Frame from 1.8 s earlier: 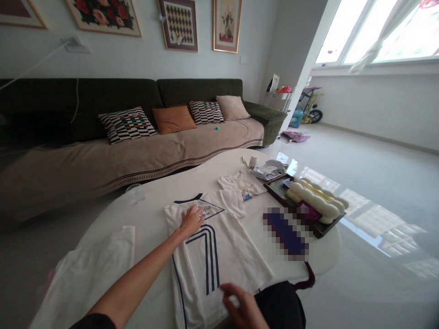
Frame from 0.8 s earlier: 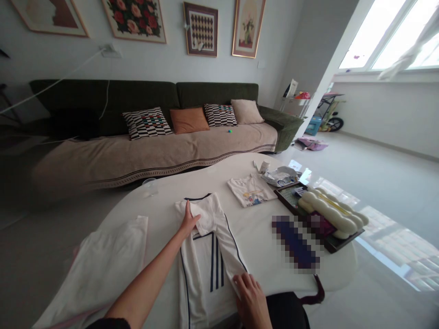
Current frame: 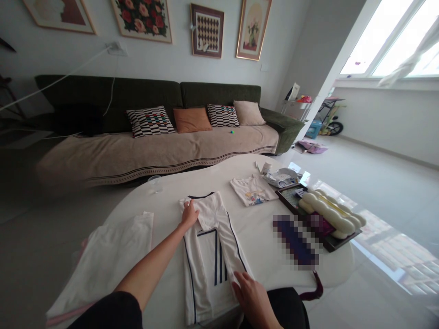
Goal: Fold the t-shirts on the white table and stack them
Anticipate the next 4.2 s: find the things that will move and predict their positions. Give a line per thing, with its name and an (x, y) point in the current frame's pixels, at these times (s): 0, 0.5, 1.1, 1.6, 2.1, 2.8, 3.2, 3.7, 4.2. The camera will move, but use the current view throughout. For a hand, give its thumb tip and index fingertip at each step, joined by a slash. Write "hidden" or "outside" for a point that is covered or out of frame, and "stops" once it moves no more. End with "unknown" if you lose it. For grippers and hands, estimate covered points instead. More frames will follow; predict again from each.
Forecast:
white jersey with navy trim and number 7: (213, 256) (212, 252) (211, 250) (211, 247) (213, 250) (209, 271) (212, 247) (212, 241) (211, 243)
left hand: (198, 211)/(196, 201) (212, 208)/(212, 200) (207, 197)/(207, 197) (226, 212)/(223, 200) (231, 216)/(226, 200) outside/(208, 328) (190, 228)/(195, 225) (191, 218)/(193, 212) (209, 243)/(205, 223)
right hand: (237, 281)/(232, 274) (228, 262)/(228, 244) (227, 264)/(228, 245) (224, 268)/(226, 246) (248, 301)/(240, 274) outside (225, 220)/(225, 216) (235, 216)/(234, 205) (216, 234)/(219, 220)

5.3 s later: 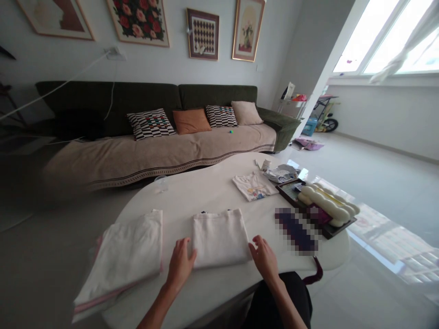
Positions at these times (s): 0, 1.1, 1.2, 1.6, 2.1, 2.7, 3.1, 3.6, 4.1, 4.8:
white jersey with navy trim and number 7: (220, 239) (218, 234) (215, 222) (216, 237) (220, 237) (225, 252) (226, 251) (228, 250) (251, 200) (254, 184)
left hand: (195, 247)/(194, 241) (200, 213)/(198, 210) (196, 210)/(196, 205) (203, 283)/(211, 276) (202, 235)/(209, 229) (223, 254)/(223, 239) (212, 249)/(210, 232) (209, 244)/(209, 243) (236, 204)/(230, 196) (243, 187)/(234, 184)
right hand: (251, 244)/(250, 241) (231, 206)/(232, 202) (236, 202)/(235, 198) (255, 253)/(242, 245) (208, 273)/(207, 269) (239, 243)/(236, 230) (246, 242)/(249, 231) (248, 238)/(249, 239) (267, 194)/(266, 190) (263, 176)/(265, 169)

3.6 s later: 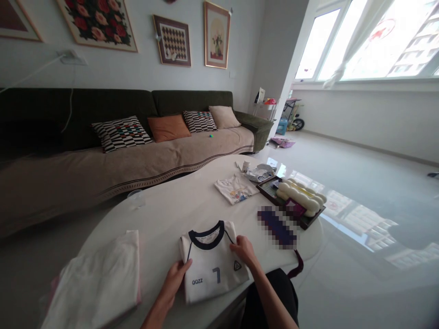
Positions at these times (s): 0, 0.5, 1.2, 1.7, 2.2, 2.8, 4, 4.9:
white jersey with navy trim and number 7: (212, 262) (232, 206) (235, 189) stops
white t-shirt with a reddish print: (96, 281) (96, 281) (96, 281) (96, 281) (96, 281) (106, 288) outside (186, 277)
left hand: (192, 260)/(193, 258) (218, 211)/(212, 203) (225, 191)/(216, 189) (230, 196)/(230, 200) (189, 231)/(191, 233) (104, 255)/(107, 249) unknown
right hand: (233, 245)/(234, 245) (247, 196)/(246, 192) (243, 178)/(244, 171) unknown

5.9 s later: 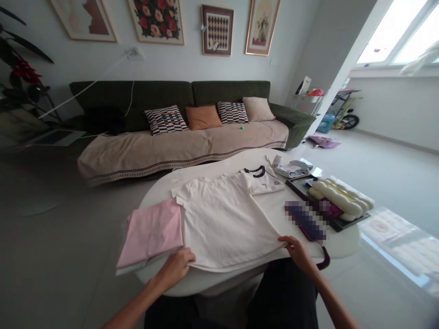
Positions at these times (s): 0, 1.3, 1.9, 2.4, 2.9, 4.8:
white t-shirt with a reddish print: (225, 219) (226, 209) (224, 211) (224, 209) (222, 211) (225, 223)
left hand: (184, 266)/(195, 267) (204, 202)/(200, 192) (203, 202)/(201, 193) (204, 202)/(201, 192) (205, 202)/(202, 192) (196, 189)/(194, 190)
right hand: (288, 246)/(278, 240) (243, 177)/(244, 174) (245, 176)/(246, 174) (254, 172)/(256, 174) (224, 227)/(226, 216) (246, 244)/(246, 251)

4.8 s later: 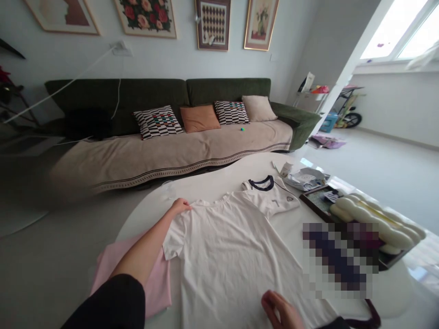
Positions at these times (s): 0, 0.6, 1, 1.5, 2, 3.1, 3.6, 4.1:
white t-shirt with a reddish print: (230, 260) (227, 253) (233, 264) (257, 283) (245, 236) (230, 254) (228, 251) (232, 257)
left hand: (191, 210)/(189, 210) (191, 212)/(192, 210) (187, 210)/(186, 212) (162, 187)/(159, 185) (57, 129)/(80, 121) (190, 209)/(194, 204) (187, 323)/(192, 324) (174, 328)/(190, 322)
right hand: (262, 302)/(262, 312) (238, 192)/(239, 187) (256, 190)/(257, 193) (354, 157)/(337, 154) outside (260, 187)/(255, 181) (292, 302)/(288, 304) (312, 306)/(303, 306)

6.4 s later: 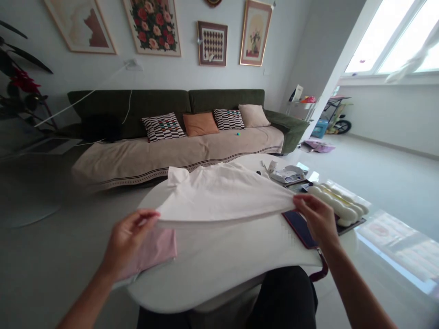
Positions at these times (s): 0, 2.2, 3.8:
white t-shirt with a reddish print: (221, 194) (220, 239) (232, 238)
left hand: (156, 220)/(156, 216) (170, 199)/(171, 197) (190, 191)/(192, 189)

